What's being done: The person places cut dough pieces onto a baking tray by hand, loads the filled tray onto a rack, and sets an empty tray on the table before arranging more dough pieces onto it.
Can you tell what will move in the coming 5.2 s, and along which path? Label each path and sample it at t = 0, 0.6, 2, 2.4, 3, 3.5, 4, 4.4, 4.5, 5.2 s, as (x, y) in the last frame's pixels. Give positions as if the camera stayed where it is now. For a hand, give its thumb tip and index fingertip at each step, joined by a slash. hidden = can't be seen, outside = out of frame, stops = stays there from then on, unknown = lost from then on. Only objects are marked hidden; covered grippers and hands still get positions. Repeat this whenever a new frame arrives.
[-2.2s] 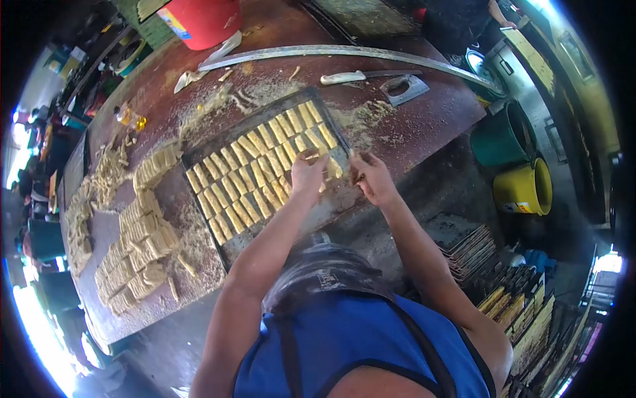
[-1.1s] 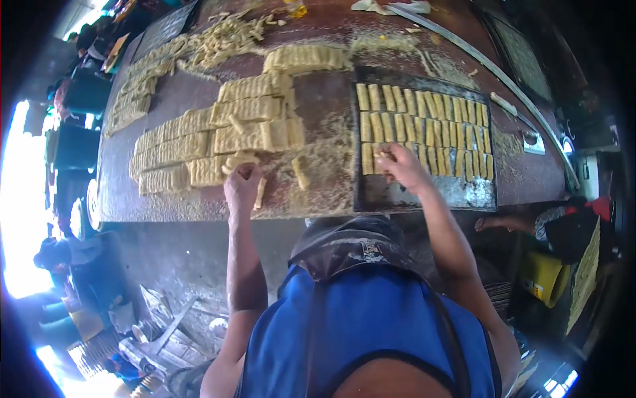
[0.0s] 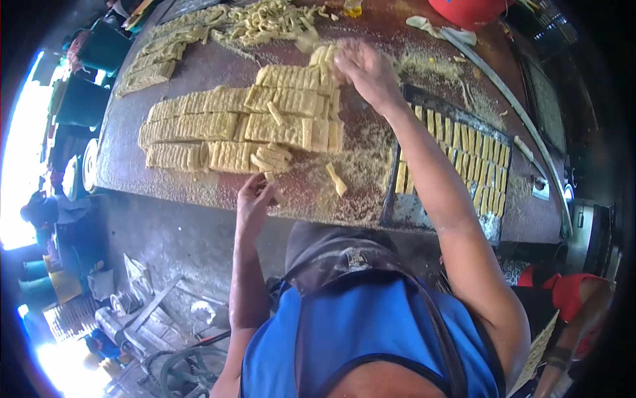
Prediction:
cut dough piece: (337, 179) (374, 190) (393, 208) stops
thin dough strip: (269, 181) (316, 169) hidden hidden hidden hidden hidden hidden hidden hidden
bunch of cut dough pieces: (272, 157) (272, 157) (272, 157) (269, 159) (294, 160) (416, 209) (419, 212) stops
left hand: (274, 185)/(272, 176) (318, 156)/(319, 156) (244, 164)/(235, 137) (235, 178)/(233, 143) (247, 185)/(243, 145) (339, 196)/(337, 180) (410, 226)/(414, 210) (413, 232)/(419, 212) (411, 230)/(417, 212) (378, 216)/(382, 204)
right hand: (338, 52)/(339, 55) (365, 193)/(374, 191) (293, 172)/(302, 160) (261, 174)/(282, 146) (284, 172)/(293, 159) (411, 215)/(416, 207) (426, 209)/(431, 210) (425, 211)/(431, 209) (427, 211)/(435, 208) (433, 215)/(437, 211)

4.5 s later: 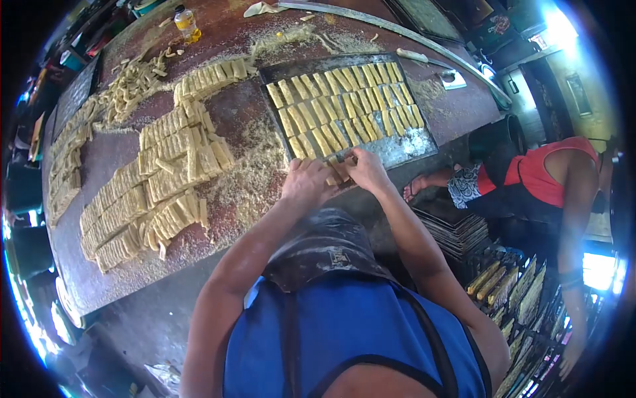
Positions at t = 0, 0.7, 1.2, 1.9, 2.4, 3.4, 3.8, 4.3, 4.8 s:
bunch of cut dough pieces: (193, 208) (193, 208) (193, 208) (203, 191) (359, 149) (376, 157) (378, 153) (372, 154) (387, 151)
left hand: (335, 191)/(329, 171) (291, 198)/(287, 185) (190, 232)/(176, 223) (187, 229)/(163, 203) (221, 196)/(211, 184) (378, 173)/(372, 151) (381, 173)/(375, 166) (377, 146)/(369, 140) (382, 166)/(377, 151)
right hand: (341, 165)/(348, 158) (349, 165)/(351, 159) (258, 186)/(258, 174) (189, 203)/(195, 194) (349, 156)/(354, 148) (379, 150)/(385, 147) (387, 146)/(391, 135) (392, 150)/(393, 139) (400, 146)/(401, 136)

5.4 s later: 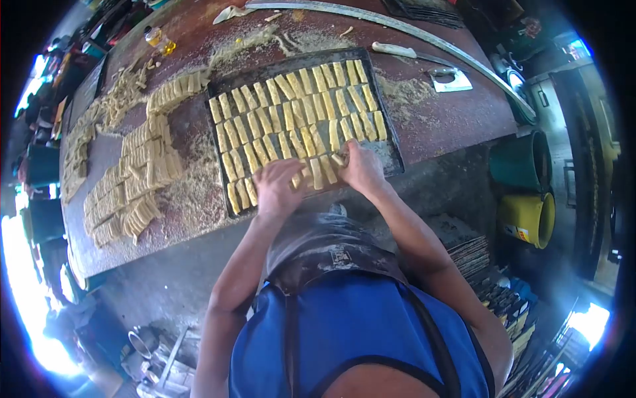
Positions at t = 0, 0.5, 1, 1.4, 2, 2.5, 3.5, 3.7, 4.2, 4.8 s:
bunch of cut dough pieces: (324, 169) (308, 173) stops
bunch of cut dough pieces: hidden (145, 209) (145, 209) (146, 209) (359, 163) (365, 160) (352, 163) (354, 160) (359, 162) (366, 161)
left hand: (308, 179)/(302, 167) (199, 217)/(195, 212) (139, 216)/(131, 204) (137, 216)/(133, 207) (205, 170)/(203, 160) (358, 157)/(353, 149) (274, 165)/(274, 157) (304, 182)/(302, 166) (289, 187)/(281, 169) (142, 229)/(125, 214)
right hand: (345, 167)/(349, 151) (330, 164)/(341, 153) (162, 209)/(170, 208) (150, 210)/(156, 206) (360, 162)/(361, 162) (371, 164)/(374, 162) (319, 175)/(324, 164) (347, 161)/(351, 154) (363, 159)/(370, 147) (190, 185)/(196, 176)

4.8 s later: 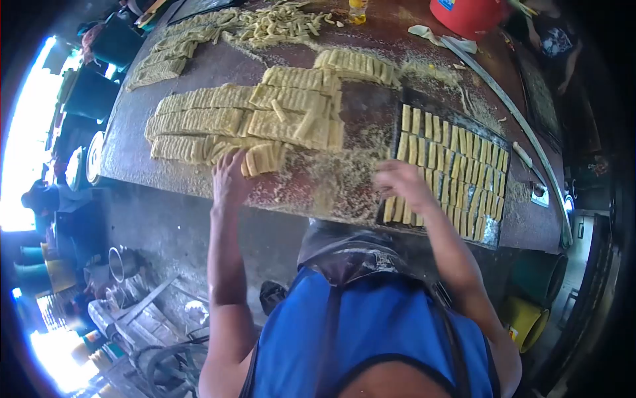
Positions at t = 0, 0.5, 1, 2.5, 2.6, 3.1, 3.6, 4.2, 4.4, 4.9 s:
dark metal baking tray: (449, 171) (449, 171) (449, 171) (449, 171) (449, 171) (449, 171) (449, 171) (452, 185) (450, 185) (486, 269)
bunch of cut dough pieces: (263, 159) (236, 155) (275, 167) (407, 174) (455, 185) (492, 229) (483, 233) (483, 233) hidden hidden
left hand: (257, 177)/(244, 147) (227, 172)/(224, 133) (262, 183)/(260, 146) (267, 193)/(260, 182) (310, 191)/(304, 177) (505, 231)/(504, 226) (492, 238)/(496, 224) (393, 153)/(375, 158) (388, 139)/(376, 146) (478, 180)/(479, 170)
right hand: (378, 176)/(375, 167) (254, 167)/(248, 141) (293, 180)/(289, 156) (423, 168)/(422, 160) (465, 187)/(467, 178) (509, 231)/(509, 228) (506, 236)/(508, 234) (504, 238)/(494, 243) (502, 246)/(491, 245) (466, 373)/(462, 360)

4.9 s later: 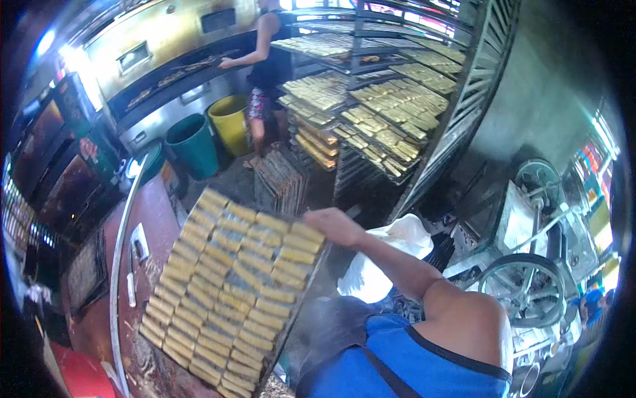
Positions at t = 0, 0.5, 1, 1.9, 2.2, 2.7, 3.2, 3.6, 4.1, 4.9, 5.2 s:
dark metal baking tray: (234, 294) (340, 155) (377, 117) (398, 91) (390, 99) hidden hidden hidden hidden hidden hidden
dark metal baking tray: (164, 376) (164, 376) (164, 376) (164, 376) (164, 376) (196, 340) (217, 346) stops
left hand: (199, 359)/(192, 353) (231, 212)/(241, 208) (291, 145)/(300, 147) (375, 103)/(377, 115) (309, 178)/(306, 177) (237, 390)/outside (277, 382)/(278, 390) outside outside outside outside
right hand: (307, 219)/(303, 228) (456, 139)/(439, 129) (454, 123)/(439, 114) (426, 137)/(426, 129) (352, 172)/(348, 165) (214, 260)/(210, 258) (200, 277)/(193, 276) outside/(279, 394) outside outside outside/(202, 395)

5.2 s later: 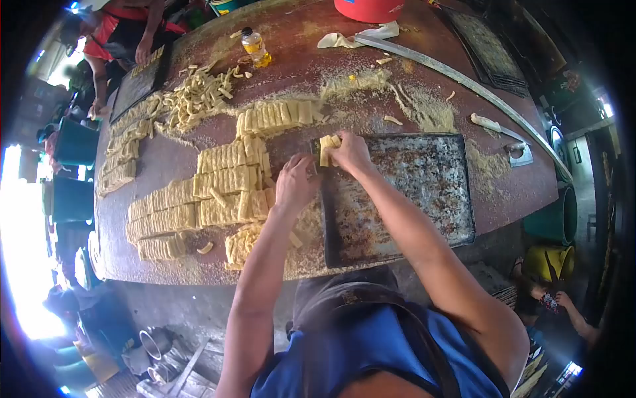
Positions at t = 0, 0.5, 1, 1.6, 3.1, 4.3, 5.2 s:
bunch of cut dough pieces: (329, 148) (332, 149) (340, 150) (354, 148) (341, 150) stops
bunch of cut dough pieces: hidden hidden hidden hidden (265, 224) (383, 147) (383, 148)
left hand: (319, 177)/(313, 156) (327, 170)/(324, 147) (332, 167)/(327, 144) (350, 162)/(347, 142) (258, 262)/(249, 237) (385, 166)/(384, 143) (318, 189)/(317, 177)
right hand: (327, 148)/(336, 140) (340, 153)/(350, 140) (348, 150)/(358, 145) (359, 151)/(363, 139) (262, 235)/(271, 227) (391, 145)/(396, 131) (398, 148)/(406, 138)

